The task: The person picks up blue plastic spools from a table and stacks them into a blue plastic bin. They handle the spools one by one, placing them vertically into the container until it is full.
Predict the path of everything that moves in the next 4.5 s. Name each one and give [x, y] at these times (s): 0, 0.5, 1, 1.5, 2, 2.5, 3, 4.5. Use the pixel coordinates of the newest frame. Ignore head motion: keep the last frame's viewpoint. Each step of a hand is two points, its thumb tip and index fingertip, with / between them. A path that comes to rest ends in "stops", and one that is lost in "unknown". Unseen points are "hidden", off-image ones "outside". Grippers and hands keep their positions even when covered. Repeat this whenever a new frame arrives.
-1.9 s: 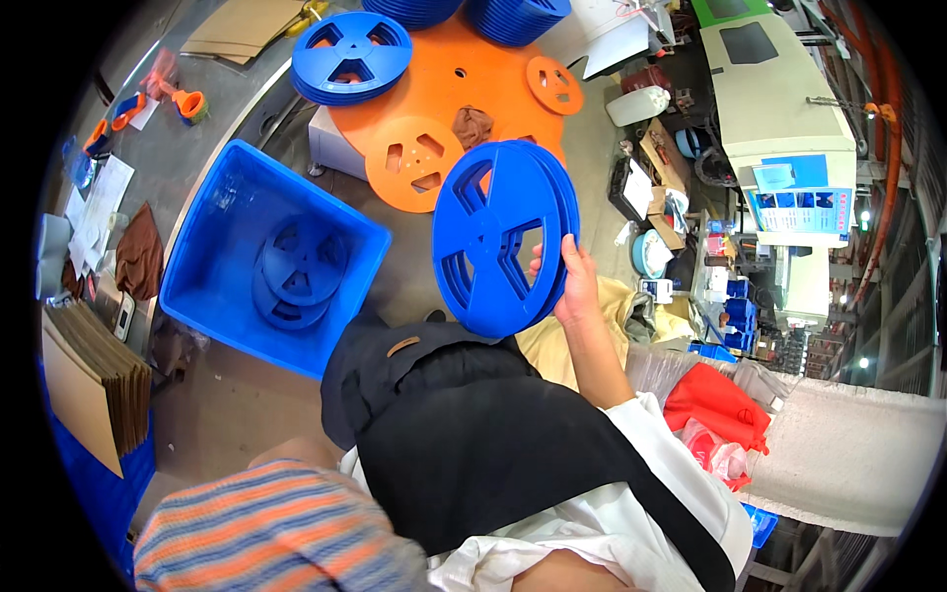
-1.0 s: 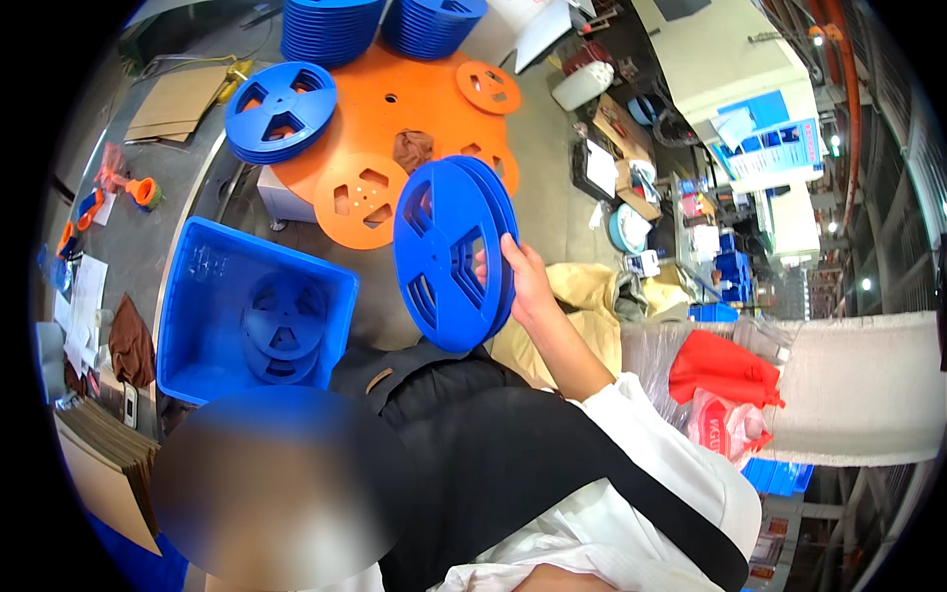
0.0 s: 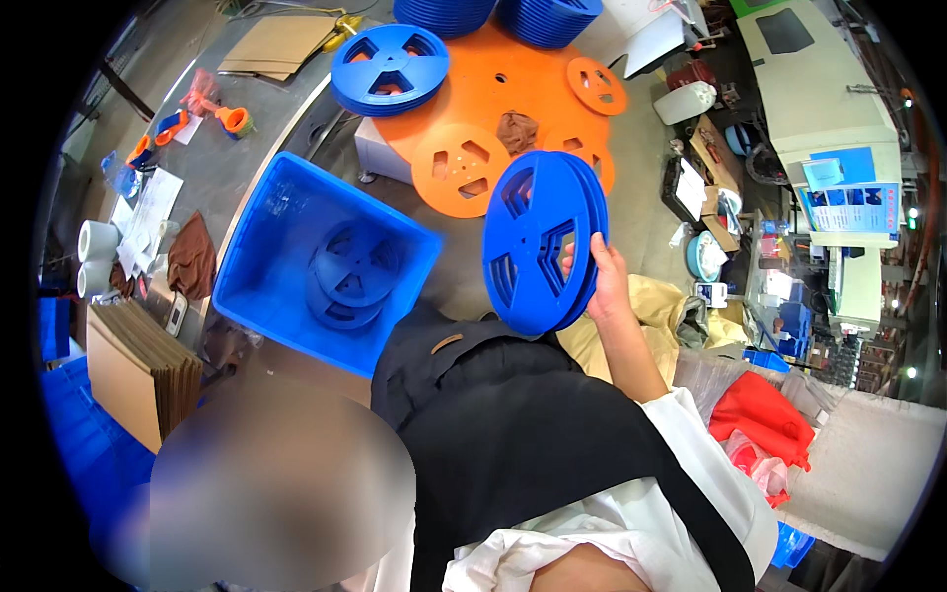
blue plastic spool: [537, 244] [535, 240] [533, 243] [529, 245] [529, 241] [472, 234] [445, 272] [346, 252]
blue plastic spool: [553, 241] [552, 239] [550, 241] [546, 243] [545, 239] [475, 241] [452, 275] [509, 216]
right hand: [597, 231]/[578, 239] [596, 231]/[576, 239] [591, 233]/[572, 240] [588, 235]/[571, 241] [605, 233]/[579, 234] [615, 238]/[578, 229] [585, 253]/[545, 253] [529, 203]/[523, 196]

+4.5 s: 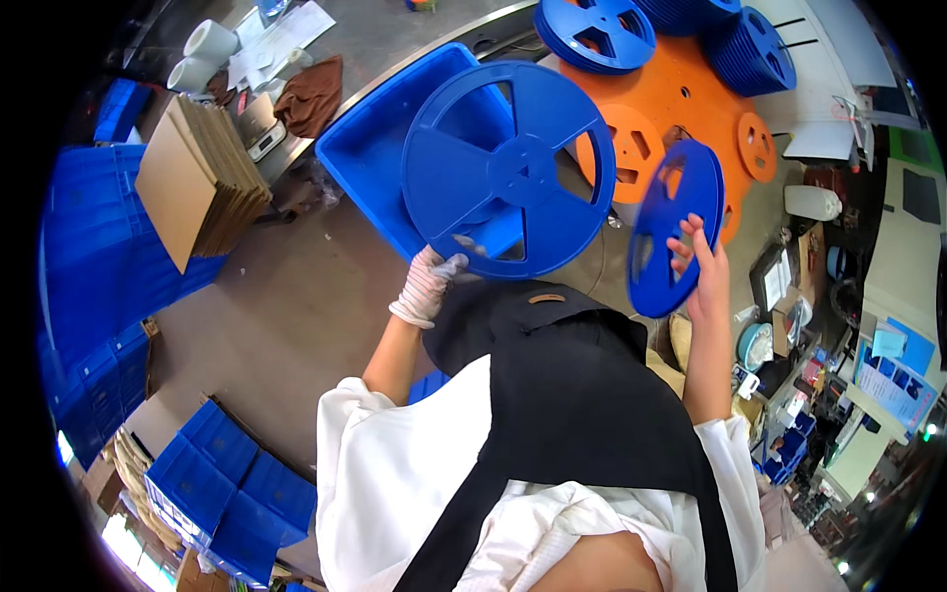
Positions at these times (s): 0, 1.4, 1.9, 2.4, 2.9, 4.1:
blue plastic spool: [675, 228] [616, 210] [596, 221] [598, 222] [628, 186] [485, 154]
left hand: [464, 256]/[467, 242] [534, 182]/[521, 135] [602, 237]/[603, 182] [598, 239]/[602, 193] [524, 260]/[545, 217] [450, 210]/[458, 211]
right hand: [700, 229]/[692, 218] [716, 264]/[698, 273] [706, 269]/[682, 280] [706, 273]/[682, 284] [730, 238]/[710, 232] [618, 153]/[606, 161]

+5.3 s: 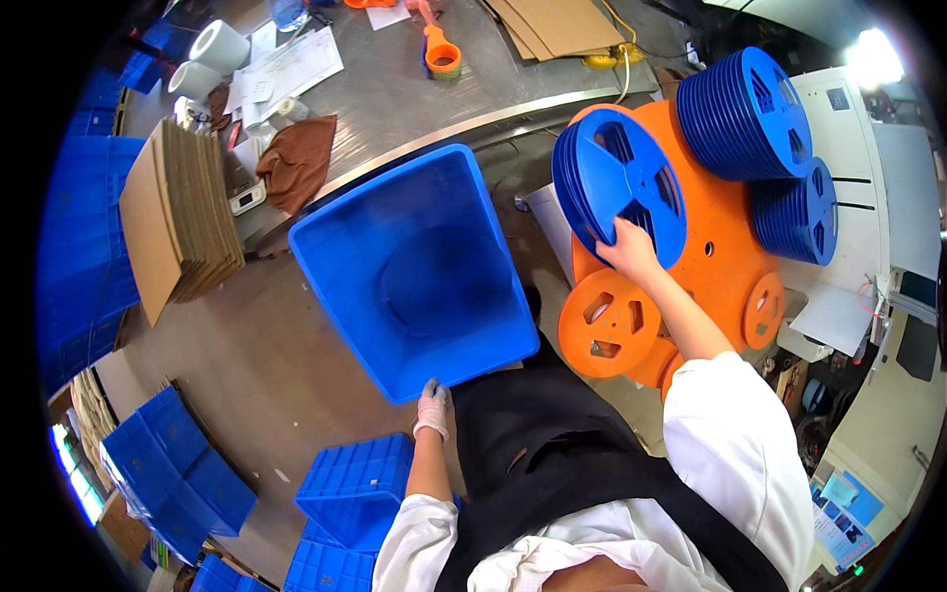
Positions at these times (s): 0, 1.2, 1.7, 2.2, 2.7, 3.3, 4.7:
blue plastic spool: [630, 188] [454, 431] [405, 405] [389, 375] [441, 316] hidden hidden
blue plastic spool: hidden hidden [507, 433] [579, 397] [580, 394] [538, 401] [412, 394]
left hand: [443, 385]/[435, 377] [399, 503]/[387, 476] [373, 470]/[375, 457] [364, 447]/[373, 429] [423, 348]/[410, 336] [342, 386]/[313, 359] [371, 457]/[373, 427]
right hand: [600, 244]/[609, 223] [621, 466]/[588, 440] [623, 435]/[570, 408] [659, 412]/[626, 394] [652, 417]/[627, 399] [699, 451]/[657, 444] [650, 419]/[624, 403]

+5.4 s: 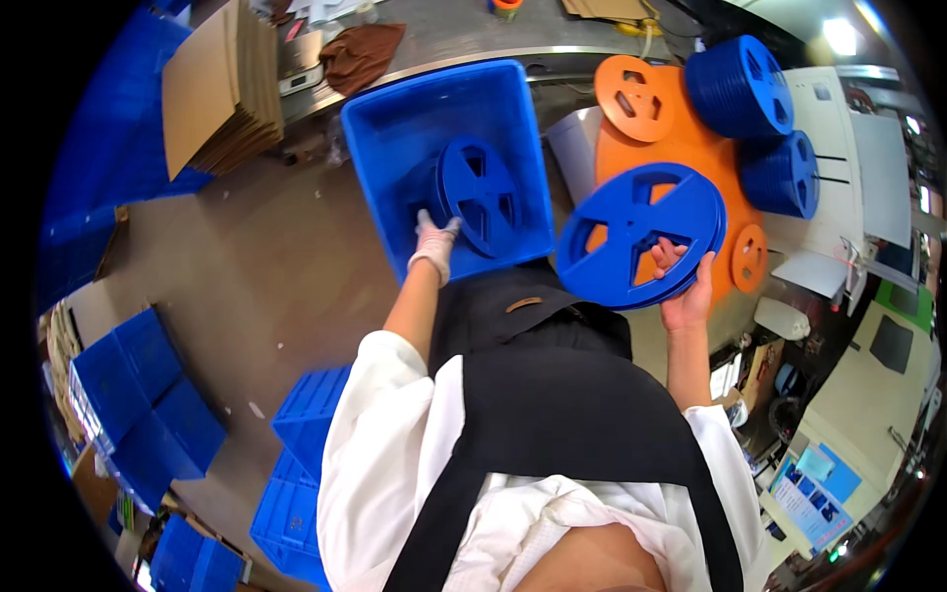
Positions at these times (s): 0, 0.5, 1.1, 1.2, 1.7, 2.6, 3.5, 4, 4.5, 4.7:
blue plastic spool: [639, 235] [608, 194] [558, 222] [557, 224] [572, 191] [487, 192] hidden hidden hidden hidden
blue plastic spool: hidden hidden hidden hidden hidden [658, 217] [615, 196] [570, 217] [567, 180] [548, 177]
left hand: [454, 220]/[422, 211] [427, 191]/[398, 167] [536, 249]/[527, 194] [521, 233]/[507, 184] [487, 280]/[492, 229] [431, 267]/[436, 253] [420, 200]/[391, 188] [536, 210]/[515, 157] [542, 218]/[497, 164] [559, 205]/[466, 156]
right hand: [711, 251]/[677, 246] [726, 257]/[691, 271] [698, 255]/[663, 280] [697, 254]/[661, 278] [711, 221]/[673, 234] [730, 231]/[692, 222] [738, 254]/[699, 265] [713, 253]/[673, 280] [726, 236]/[669, 257] [689, 255]/[619, 270]

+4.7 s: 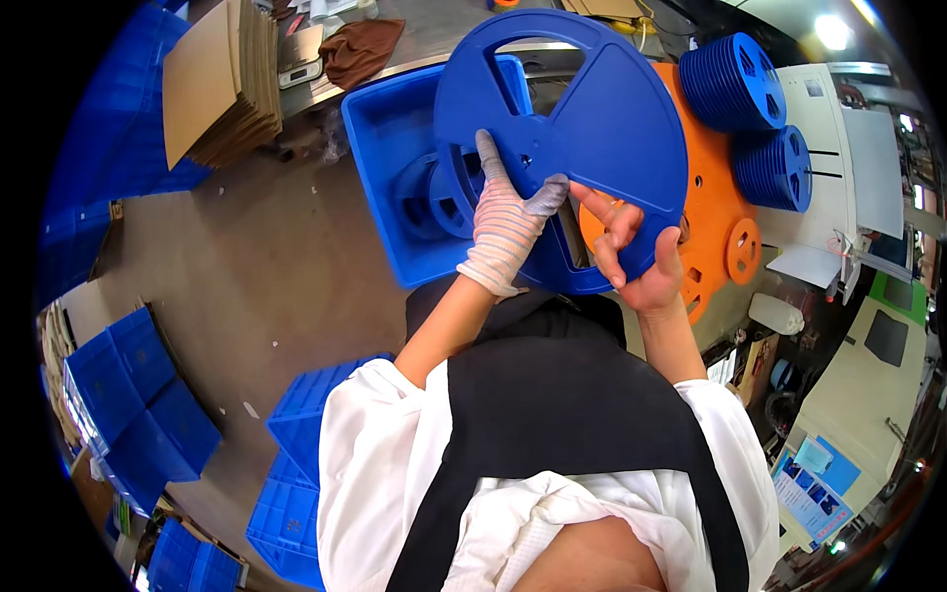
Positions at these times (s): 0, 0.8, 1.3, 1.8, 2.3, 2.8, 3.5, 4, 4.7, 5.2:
blue plastic spool: [556, 154] [469, 163] [470, 176] [478, 185] [474, 209] [469, 182] [482, 202] [492, 202] hidden hidden
blue plastic spool: hidden hidden hidden hidden [434, 189] [434, 189] [434, 207] [445, 201] [471, 199] [438, 196]
left hand: [566, 183]/[475, 138] [481, 185]/[528, 159] [427, 192]/[515, 160] [438, 189]/[512, 170] [420, 238]/[427, 235] [451, 205]/[440, 199] [399, 177]/[391, 181] [411, 177]/[403, 181] [479, 192]/[469, 204] [477, 197]/[461, 200]
right hand: [694, 224]/[626, 241] [596, 263]/[551, 212] [649, 192]/[636, 163] [592, 190]/[603, 160] [540, 209]/[545, 191] [510, 200]/[523, 206] [504, 193]/[512, 195] [510, 188]/[516, 192] [540, 189]/[556, 179] [525, 209]/[536, 182]

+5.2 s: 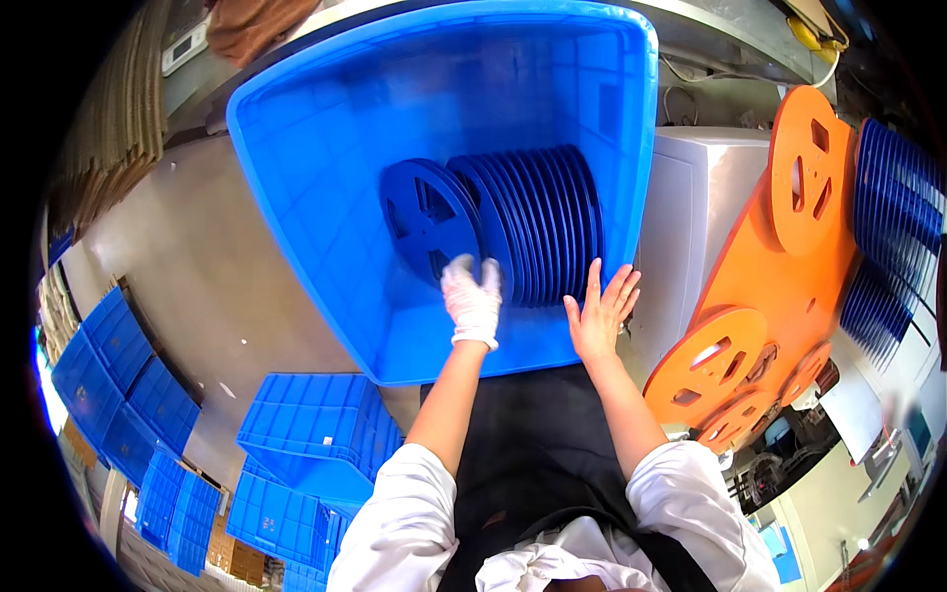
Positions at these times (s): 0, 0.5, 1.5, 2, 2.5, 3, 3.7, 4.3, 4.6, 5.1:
stack of blue plastic spools: [906, 200] [906, 200] [906, 200] [906, 200] [900, 191] [891, 190] [899, 343] [708, 586] outside outside
left hand: [492, 262]/[465, 254] [479, 212]/[447, 210] [502, 287]/[467, 269] [459, 361]/[440, 338] [472, 399]/[453, 380] [494, 419]/[480, 398] [486, 423]/[470, 391] outside outside outside
right hand: [567, 298]/[598, 261] [553, 304]/[583, 260] [549, 313]/[581, 259] [802, 316]/[831, 281] [887, 287]/[899, 261] [868, 273]/[872, 256] [902, 434]/[898, 407] outside unknown

